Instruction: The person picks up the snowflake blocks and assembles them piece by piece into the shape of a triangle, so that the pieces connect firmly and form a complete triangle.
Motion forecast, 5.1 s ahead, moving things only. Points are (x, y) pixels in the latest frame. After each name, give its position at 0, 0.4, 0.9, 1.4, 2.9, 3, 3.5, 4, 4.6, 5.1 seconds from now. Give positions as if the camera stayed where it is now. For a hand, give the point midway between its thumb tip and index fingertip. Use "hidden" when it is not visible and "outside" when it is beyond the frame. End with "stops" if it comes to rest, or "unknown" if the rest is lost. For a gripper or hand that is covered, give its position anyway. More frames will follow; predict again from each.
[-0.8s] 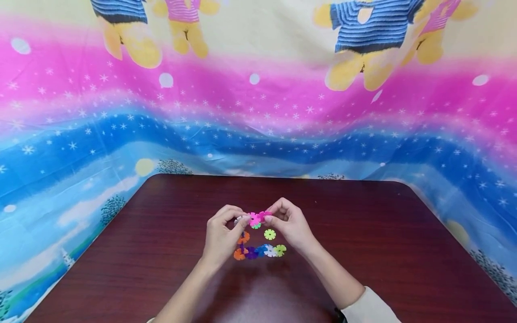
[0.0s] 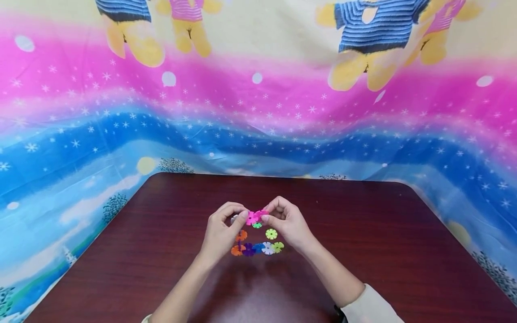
multicolored snowflake block chain: (242, 247) (244, 249) (242, 247) (225, 246) (225, 249) (225, 249) (227, 249) (230, 250) (235, 251) (238, 251)
pink snowflake block: (260, 214) (259, 216) (257, 216) (236, 212) (237, 215) (237, 215) (239, 215) (243, 216) (250, 217) (253, 218)
left hand: (252, 214) (260, 217) (256, 215) (236, 214) (238, 217) (238, 217) (239, 217) (243, 218) (251, 220) (254, 222)
right hand: (266, 216) (263, 219) (263, 214) (269, 204) (275, 215) (276, 215) (283, 215) (280, 211) (273, 211) (269, 213)

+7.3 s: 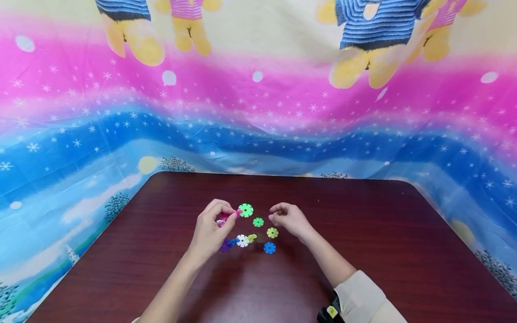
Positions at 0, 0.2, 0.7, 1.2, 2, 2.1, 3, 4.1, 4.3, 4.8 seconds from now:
multicolored snowflake block chain: (226, 245) (222, 244) (220, 243) (221, 242) (223, 243) (223, 243) (229, 252) (230, 253) (232, 254) (228, 252)
green snowflake block: (246, 210) (241, 209) (237, 207) (238, 206) (242, 208) (242, 208) (253, 216) (254, 218) (253, 217) (251, 215)
yellow-green snowflake block: (272, 232) (272, 232) (272, 232) (272, 232) (274, 229) (274, 226) (268, 211) (264, 213) (263, 211) (261, 211)
right hand: (272, 215) (273, 221) (274, 230) (276, 235) (281, 229) (281, 226) (274, 211) (270, 214) (268, 214) (264, 214)

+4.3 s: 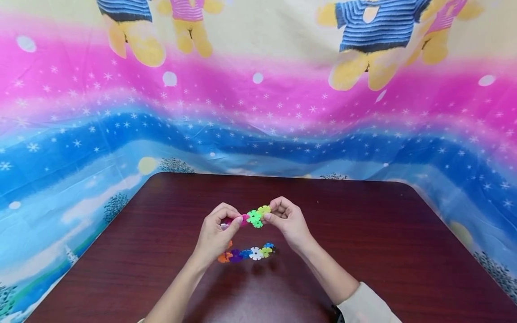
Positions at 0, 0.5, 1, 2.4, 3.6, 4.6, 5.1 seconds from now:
multicolored snowflake block chain: (232, 255) (228, 252) (213, 248) (196, 248) (202, 249) (212, 250) (214, 249)
pink snowflake block: (244, 217) (242, 216) (225, 213) (206, 212) (213, 214) (226, 217) (229, 217)
green snowflake block: (254, 217) (251, 215) (234, 211) (215, 208) (223, 211) (235, 215) (238, 215)
yellow-green snowflake block: (263, 212) (262, 211) (245, 205) (226, 203) (232, 205) (246, 209) (247, 211)
green snowflake block: (258, 224) (258, 224) (258, 224) (257, 223) (263, 217) (261, 205) (257, 205)
left hand: (245, 221) (242, 220) (226, 216) (207, 214) (214, 216) (228, 220) (230, 221)
right hand: (269, 215) (264, 214) (264, 214) (260, 224) (270, 218) (267, 205) (263, 206)

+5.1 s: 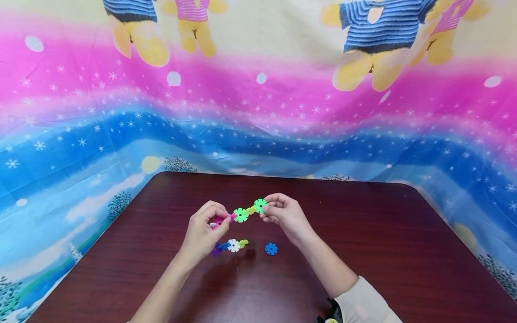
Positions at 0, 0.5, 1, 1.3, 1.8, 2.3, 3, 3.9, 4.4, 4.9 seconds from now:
multicolored snowflake block chain: (217, 249) (221, 246) (221, 245) (226, 245) (229, 248) (230, 249) (214, 249) (208, 247) (209, 248) (212, 249)
green snowflake block: (241, 214) (240, 215) (240, 211) (242, 213) (240, 213) (235, 214) (215, 212) (206, 211) (208, 212) (212, 213)
green snowflake block: (260, 205) (258, 207) (258, 204) (259, 204) (255, 206) (253, 206) (234, 201) (225, 200) (227, 200) (230, 201)
left hand: (233, 220) (235, 220) (232, 218) (238, 213) (253, 211) (249, 212) (231, 208) (222, 207) (224, 208) (227, 209)
right hand: (266, 206) (263, 208) (266, 203) (267, 203) (263, 205) (262, 205) (268, 230) (275, 250) (276, 250) (277, 241)

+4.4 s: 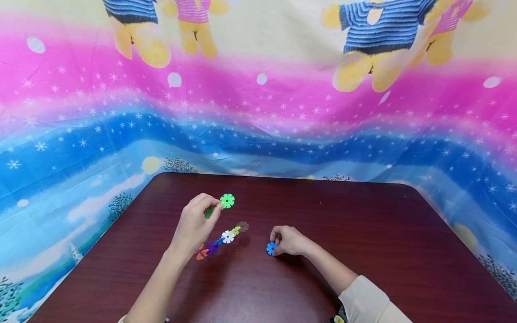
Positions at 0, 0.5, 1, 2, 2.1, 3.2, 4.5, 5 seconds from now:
multicolored snowflake block chain: (210, 249) (212, 249) (220, 254) (225, 261) (225, 261) (231, 261) (239, 244) (240, 246)
green snowflake block: (208, 212) (212, 213) (224, 219) (233, 225) (233, 225) (232, 225) hidden hidden
green snowflake block: (227, 200) (231, 202) (242, 209) (253, 218) (253, 219) (252, 219) (230, 192) (240, 195)
blue snowflake block: (272, 249) (272, 242) (270, 222) (265, 212) (264, 213) (263, 215) (235, 182) (245, 186)
left hand: (225, 208) (228, 209) (240, 216) (250, 226) (250, 227) (249, 225) (227, 199) (236, 201)
right hand: (276, 250) (277, 241) (277, 223) (270, 211) (270, 212) (268, 215) (269, 213) (261, 211)

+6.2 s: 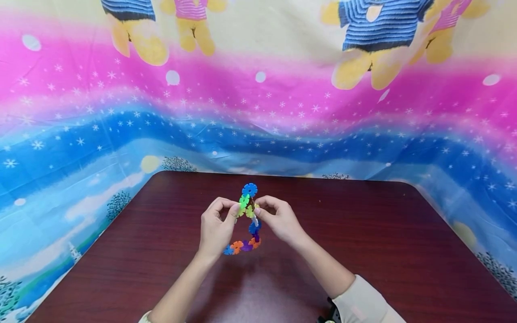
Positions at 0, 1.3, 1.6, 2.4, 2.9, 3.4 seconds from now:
multicolored snowflake block chain: (241, 245) (242, 245) (240, 249) (242, 256) (259, 248) (269, 246)
pink snowflake block: hidden (229, 230) (228, 235) (229, 241) (245, 231) (260, 223)
green snowflake block: hidden (236, 221) (235, 226) (235, 231) (250, 221) (264, 214)
yellow-green snowflake block: (241, 210) (243, 212) (242, 217) (244, 219) (256, 210) (272, 205)
green snowflake block: (245, 201) (248, 204) (248, 208) (250, 208) (262, 200) (278, 197)
blue snowflake block: (250, 190) (256, 195) (256, 198) (256, 199) (268, 191) (285, 189)
left hand: (242, 206) (261, 188) (261, 191) (259, 191) (249, 195) (257, 219)
right hand: (255, 209) (261, 212) (260, 215) (258, 217) (274, 210) (290, 208)

